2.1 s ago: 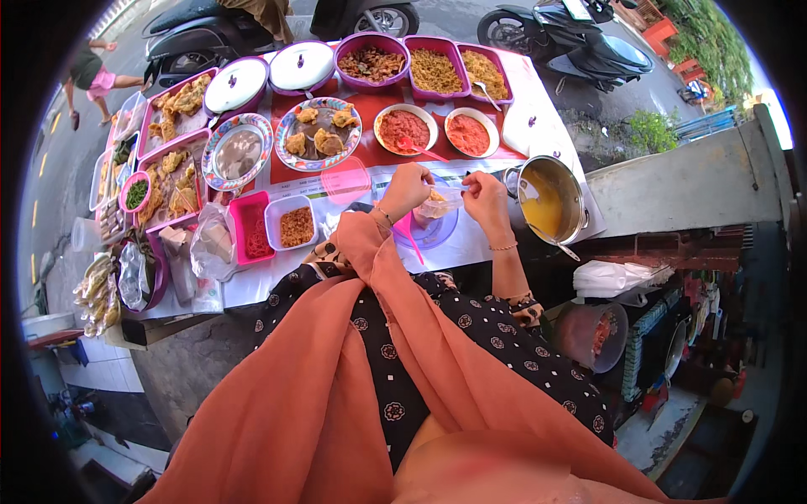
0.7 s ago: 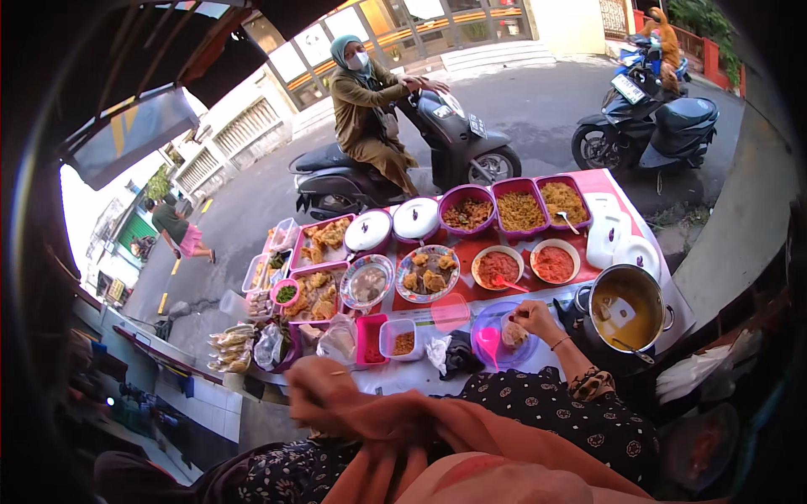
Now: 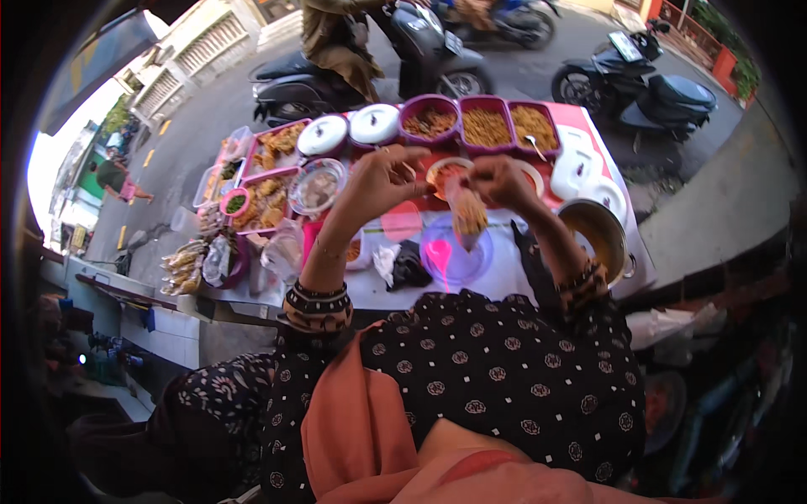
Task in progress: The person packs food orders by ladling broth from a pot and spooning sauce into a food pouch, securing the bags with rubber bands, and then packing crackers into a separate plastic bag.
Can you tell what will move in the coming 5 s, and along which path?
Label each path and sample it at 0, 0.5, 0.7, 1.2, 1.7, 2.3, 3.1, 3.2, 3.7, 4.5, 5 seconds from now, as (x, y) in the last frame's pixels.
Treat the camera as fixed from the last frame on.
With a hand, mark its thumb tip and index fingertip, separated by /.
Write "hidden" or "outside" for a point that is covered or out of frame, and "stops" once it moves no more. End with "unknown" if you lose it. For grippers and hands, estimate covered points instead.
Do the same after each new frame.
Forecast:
clear pouch of yellow broth: (468, 212) (459, 235) (458, 247) (465, 249) (460, 231) (366, 292) (319, 292) (320, 292) (322, 287) stops
left hand: (428, 186)/(426, 160) (450, 215)/(451, 210) (453, 238)/(452, 232) (461, 252)/(461, 231) (461, 220)/(473, 223) (348, 281)/(368, 283) (306, 286)/(320, 282) (306, 285)/(319, 281) (312, 278)/(322, 276) (316, 277)/(323, 270) (319, 277)/(328, 277)
right hand: (468, 186)/(468, 182) (458, 214)/(461, 218) (460, 231)/(461, 235) (469, 240)/(473, 238) (455, 208)/(446, 200) (409, 273)/(403, 269) (362, 277)/(365, 272) (364, 278)/(367, 274) (337, 253)/(337, 253) (322, 259)/(323, 258) (326, 272)/(329, 270)

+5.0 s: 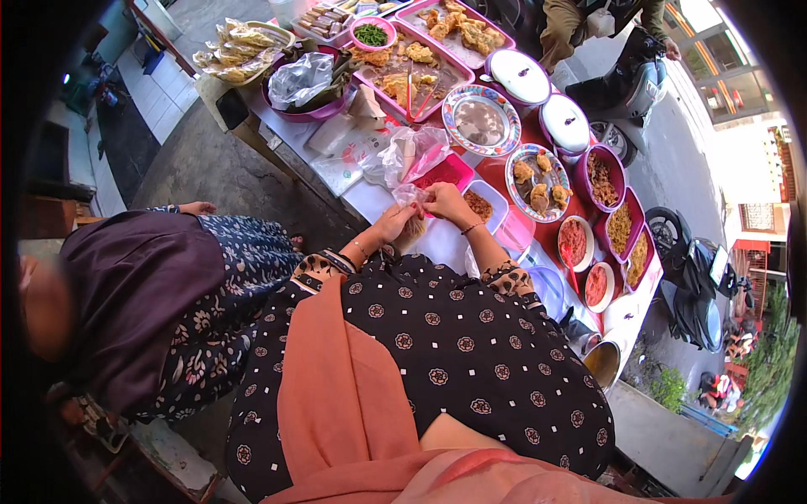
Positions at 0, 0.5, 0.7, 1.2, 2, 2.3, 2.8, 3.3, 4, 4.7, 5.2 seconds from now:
clear pouch of yellow broth: (410, 226) (419, 197) (408, 179) (449, 194) (416, 180) (399, 202) (404, 170) (392, 243) (400, 249) (397, 226) (403, 226)
small red rubber band: (420, 198) (434, 182) (471, 160) hidden hidden hidden hidden (407, 195) (405, 204) (403, 211) hidden
left hand: (416, 208)/(423, 215) (423, 183)/(424, 183) (418, 144)/(424, 159) (416, 131)/(414, 159) (370, 150)/(371, 180) (312, 147)/(307, 194) (372, 146)/(374, 172) (386, 178)/(380, 208) (406, 240)/(407, 234) (404, 228)/(410, 213) (398, 213)/(403, 217)
right hand: (423, 206)/(425, 206) (459, 171)/(457, 178) (513, 139)/(500, 163) (459, 140)/(457, 167) (408, 175)/(393, 188) (387, 192)/(384, 180) (411, 250)/(374, 248) (442, 165)/(437, 194) (417, 212)/(422, 188) (408, 217)/(402, 209) (416, 214)/(415, 212)

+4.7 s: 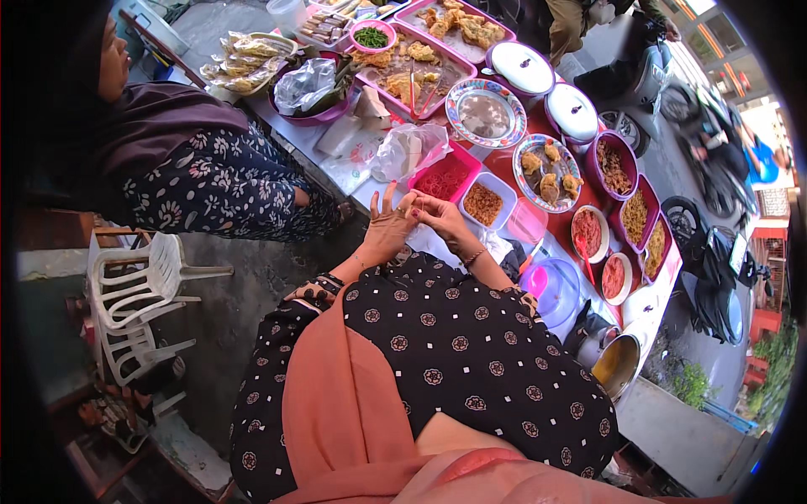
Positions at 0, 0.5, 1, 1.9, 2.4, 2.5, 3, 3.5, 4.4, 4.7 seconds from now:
clear pouch of yellow broth: (406, 222) (412, 221) (421, 214) (414, 218) (421, 215) (422, 215) (429, 212) (427, 213) (425, 215) (415, 226)
small red rubber band: (411, 207) hidden hidden hidden hidden hidden hidden hidden (427, 190) (427, 190)
left hand: (413, 223)/(418, 208) (406, 208)/(411, 212) (418, 207)/(422, 207) (415, 202)/(418, 214) (431, 218)/(426, 215) (422, 220)/(417, 218) (425, 209)/(428, 198) (432, 204)/(434, 202) (425, 207)/(430, 199) (422, 206)/(418, 188)
right hand: (415, 212)/(410, 204) (424, 208)/(424, 207) (438, 203)/(431, 178) (420, 213)/(417, 207) (428, 220)/(420, 211) (423, 222)/(414, 216) (429, 203)/(425, 199) (432, 191)/(439, 181) (434, 183)/(443, 179) (425, 203)/(431, 202)

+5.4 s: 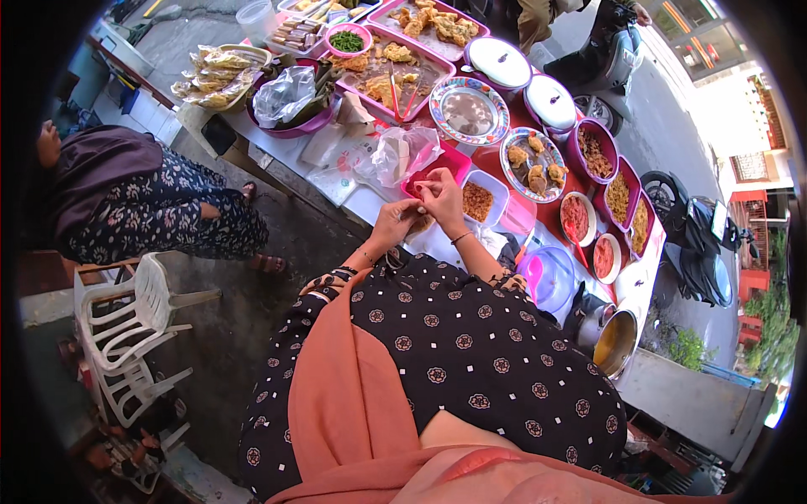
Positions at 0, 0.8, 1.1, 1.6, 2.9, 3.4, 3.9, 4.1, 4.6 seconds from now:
clear pouch of yellow broth: (417, 223) (408, 224) (417, 220) (416, 218) (432, 224) stops
translucent white plastic carrier bag: hidden hidden hidden hidden hidden (594, 415) (597, 420) (602, 423) (528, 379)
left hand: (420, 214)/(425, 210) (415, 206)/(410, 184) (422, 211)/(426, 207) (416, 205)/(419, 197) (449, 259)/(454, 249) (555, 377)/(560, 375) (591, 405)/(587, 404) (586, 400)/(584, 398) (545, 412)/(574, 406)
right hand: (424, 193)/(429, 174) (415, 203)/(404, 167) (446, 184)/(440, 179) (425, 196)/(440, 162) (582, 359)/(586, 361) (582, 418)/(583, 420) (585, 436)/(583, 436) (585, 455)/(586, 450) (541, 389)/(538, 382)

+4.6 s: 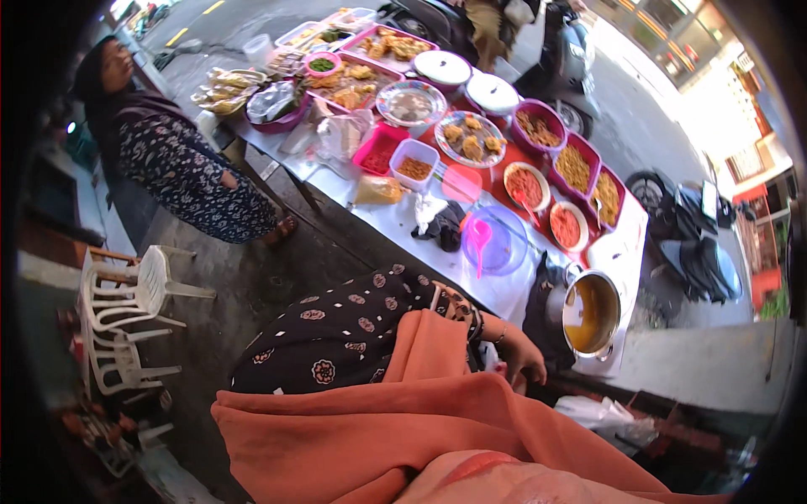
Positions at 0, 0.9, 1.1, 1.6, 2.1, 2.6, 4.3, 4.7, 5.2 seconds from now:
translucent white plastic carrier bag: (492, 360) (337, 152) (292, 139) (261, 158) (268, 157) (288, 142) (309, 105) (314, 84) (311, 71)
left hand: (508, 390)/(546, 384) (328, 144)/(333, 140) (284, 136)/(292, 135) (252, 154)/(258, 156) (247, 152)/(241, 150) (236, 147)/(245, 139) (297, 111)/(305, 116) (262, 96)/(271, 102) (259, 76)/(279, 79)
right hand: (508, 372)/(505, 365) (347, 205)/(347, 177) (304, 181)/(305, 163) (288, 170)/(281, 165) (279, 150)/(280, 149) (315, 115)/(311, 111) (326, 105)/(319, 106) (316, 94)/(315, 92) (313, 75)/(314, 70)

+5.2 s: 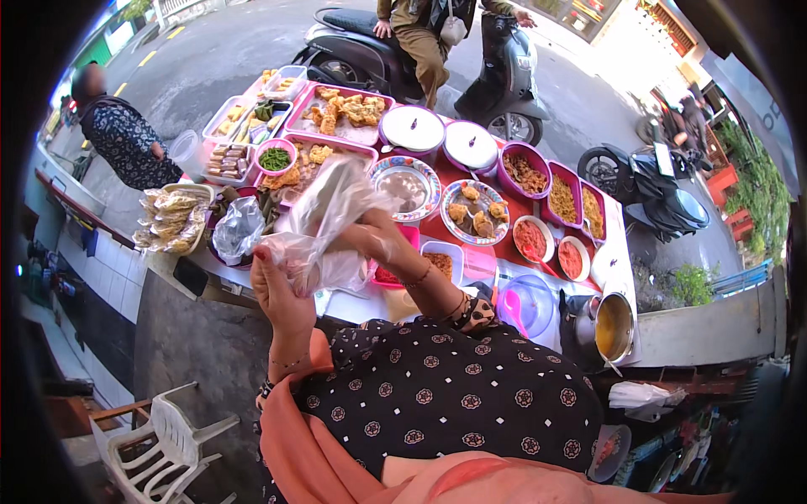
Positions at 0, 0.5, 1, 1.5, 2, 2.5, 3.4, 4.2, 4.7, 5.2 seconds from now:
clear pouch of yellow broth: (402, 305) (402, 305) (402, 305) (404, 301) (398, 300) (386, 295) (299, 276) (309, 266) (306, 292) (294, 284)
translucent white plastic carrier bag: (325, 229) (306, 277) (317, 272) (309, 267) (308, 267) (309, 270) (305, 280) (307, 271) (306, 278) (301, 283)
left hand: (252, 259)/(278, 249) (263, 292)/(276, 290) (278, 295)/(283, 289) (281, 283)/(291, 286) (275, 282)/(283, 280) (276, 282)/(284, 281) (266, 286)/(271, 278) (277, 274)/(289, 274) (272, 277)/(285, 281) (264, 276)/(276, 283)
right hand: (336, 239)/(323, 220) (301, 280)/(302, 273) (365, 265)/(358, 258) (422, 305)/(432, 297) (420, 299)/(417, 298) (392, 294)/(386, 291) (314, 265)/(311, 267) (304, 255)/(300, 256) (308, 285)/(304, 285) (312, 290)/(310, 291)

